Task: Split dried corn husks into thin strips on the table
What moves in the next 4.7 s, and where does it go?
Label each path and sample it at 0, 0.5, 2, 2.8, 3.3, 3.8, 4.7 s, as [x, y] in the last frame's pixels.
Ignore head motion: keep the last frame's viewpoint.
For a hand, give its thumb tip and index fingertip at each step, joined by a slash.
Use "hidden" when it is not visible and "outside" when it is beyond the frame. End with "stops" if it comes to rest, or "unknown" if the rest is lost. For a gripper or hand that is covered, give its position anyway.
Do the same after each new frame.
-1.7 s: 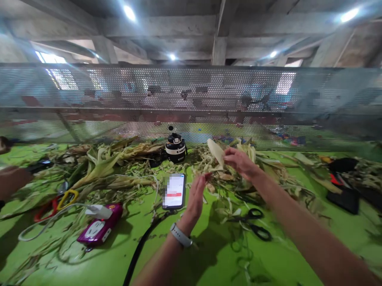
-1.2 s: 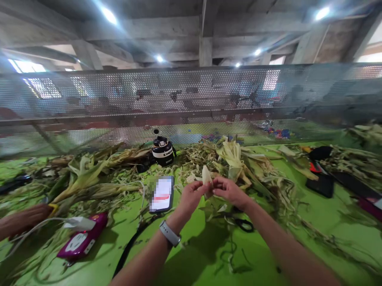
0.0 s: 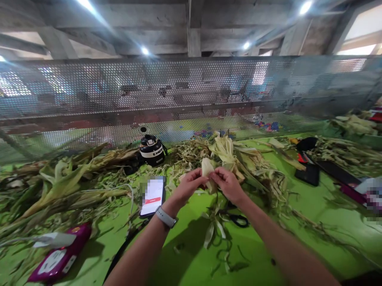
pale dried corn husk: [208, 173] [209, 173] [208, 175] [188, 171] [204, 172] [205, 171] [198, 164]
left hand: [210, 179]/[208, 179] [212, 181]/[210, 190] [204, 184]/[205, 190] [183, 175]/[183, 183] [205, 180]/[201, 188] [207, 180]/[203, 187] [202, 171]/[203, 172]
right hand: [210, 175]/[211, 179] [211, 173]/[213, 178] [209, 182]/[214, 186] [274, 147]/[274, 150] [210, 171]/[209, 171] [209, 178]/[208, 178] [208, 181]/[205, 184]

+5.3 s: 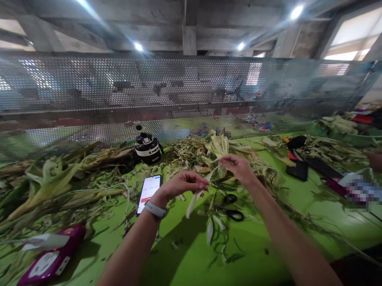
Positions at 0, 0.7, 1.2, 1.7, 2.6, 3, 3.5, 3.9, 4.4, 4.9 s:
pale dried corn husk: [200, 191] [195, 182] [196, 183] [198, 188] [193, 172] [199, 177] [201, 183] [201, 183] stops
black-handled scissors: [227, 209] [232, 205] [264, 187] [230, 185] [233, 190] [226, 200] [223, 200] [223, 200] [222, 199] [222, 196]
left hand: [205, 186]/[207, 185] [203, 178]/[200, 170] [203, 178]/[202, 170] [206, 183]/[207, 175] [195, 163]/[194, 163] [201, 167]/[200, 165] [203, 171]/[203, 169] [201, 170]/[202, 168] stops
right hand: [223, 160]/[220, 159] [241, 211]/[236, 204] [260, 190]/[260, 187] [229, 190]/[232, 188] [227, 194]/[234, 193] [228, 211]/[233, 205] [227, 210]/[232, 204] [226, 209]/[230, 204] [224, 209]/[228, 203] [224, 206]/[229, 200]

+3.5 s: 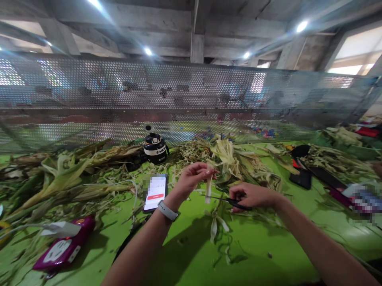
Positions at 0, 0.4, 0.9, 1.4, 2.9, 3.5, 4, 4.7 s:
pale dried corn husk: [209, 184] [208, 183] [207, 183] [206, 182] [210, 183] [217, 189] [220, 188] [206, 174]
left hand: [211, 172]/[211, 170] [210, 171]/[209, 169] [208, 170]/[208, 168] [208, 169]/[207, 167] [217, 179]/[211, 184] [222, 190]/[215, 194] [219, 203]/[218, 184] [195, 176]/[192, 171]
right hand: [233, 211]/[237, 206] [232, 211]/[235, 206] [230, 210]/[233, 205] [229, 207]/[234, 202] [211, 173]/[210, 175] [216, 168]/[220, 180] [218, 166]/[225, 178] [217, 173]/[223, 179]

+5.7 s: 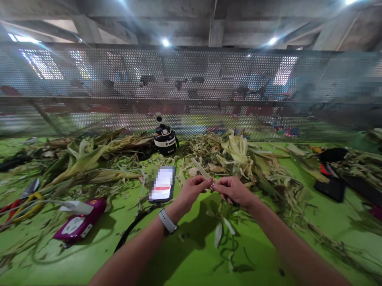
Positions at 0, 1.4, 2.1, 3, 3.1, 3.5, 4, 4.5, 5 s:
pale dried corn husk: [203, 172] [205, 168] [205, 174] [205, 171] [205, 173] [206, 173] [207, 170] [207, 172] [193, 176]
left hand: [213, 181]/[211, 187] [213, 179]/[213, 189] [215, 184]/[215, 191] [208, 174]/[209, 180] [213, 178]/[213, 185] [212, 179]/[211, 190] [214, 182]/[213, 188] [213, 183]/[211, 184] [204, 173]/[201, 173]
right hand: [213, 186]/[216, 192] [213, 188]/[218, 186] [215, 186]/[217, 182] [214, 179]/[218, 179] [213, 180]/[216, 178] [216, 192]/[213, 187] [217, 189]/[215, 187] [217, 183]/[216, 182] [238, 200]/[235, 195]

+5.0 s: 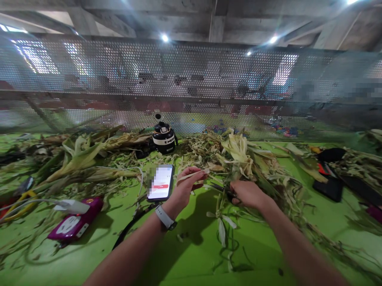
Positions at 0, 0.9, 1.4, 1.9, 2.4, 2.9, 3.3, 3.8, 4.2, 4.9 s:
pale dried corn husk: [192, 175] [188, 172] [187, 172] [187, 172] [190, 178] [190, 178] [196, 178] [201, 182] [206, 185] [215, 177]
black-handled scissors: [230, 193] [233, 189] [236, 192] [222, 189] [218, 187] [217, 187] [224, 185] [227, 190] hidden hidden
left hand: [203, 172]/[201, 172] [199, 170]/[197, 169] [196, 169]/[195, 170] [198, 169]/[196, 172] [204, 173]/[202, 174] [204, 173]/[202, 172] [208, 176]/[209, 177] [213, 182]/[213, 183] [213, 192]/[211, 193] [215, 189]/[214, 190]
right hand: [237, 199]/[235, 194] [241, 196]/[238, 187] [240, 197]/[243, 195] [215, 194]/[220, 190] [210, 194]/[218, 190] [209, 190]/[219, 190] [224, 189]/[226, 184] [227, 191]/[230, 190] [221, 194]/[217, 188] [218, 191]/[216, 194]

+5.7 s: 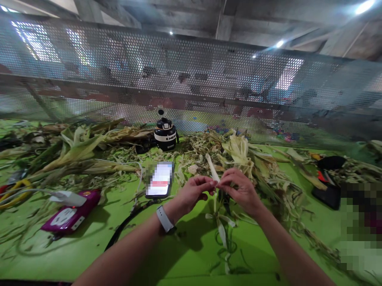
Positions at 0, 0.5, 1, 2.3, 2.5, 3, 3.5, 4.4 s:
left hand: [217, 185]/[215, 187] [217, 183]/[216, 188] [217, 182]/[217, 185] [215, 184]/[214, 182] [215, 183]/[213, 182] [214, 184]/[212, 182] [213, 185]/[210, 184] [209, 174]/[210, 179]
right hand: [220, 186]/[220, 187] [219, 181]/[221, 180] [217, 182]/[220, 183] [217, 183]/[217, 171] [216, 184]/[215, 171] [216, 184]/[213, 169] [214, 186]/[212, 170] [215, 184]/[215, 167]

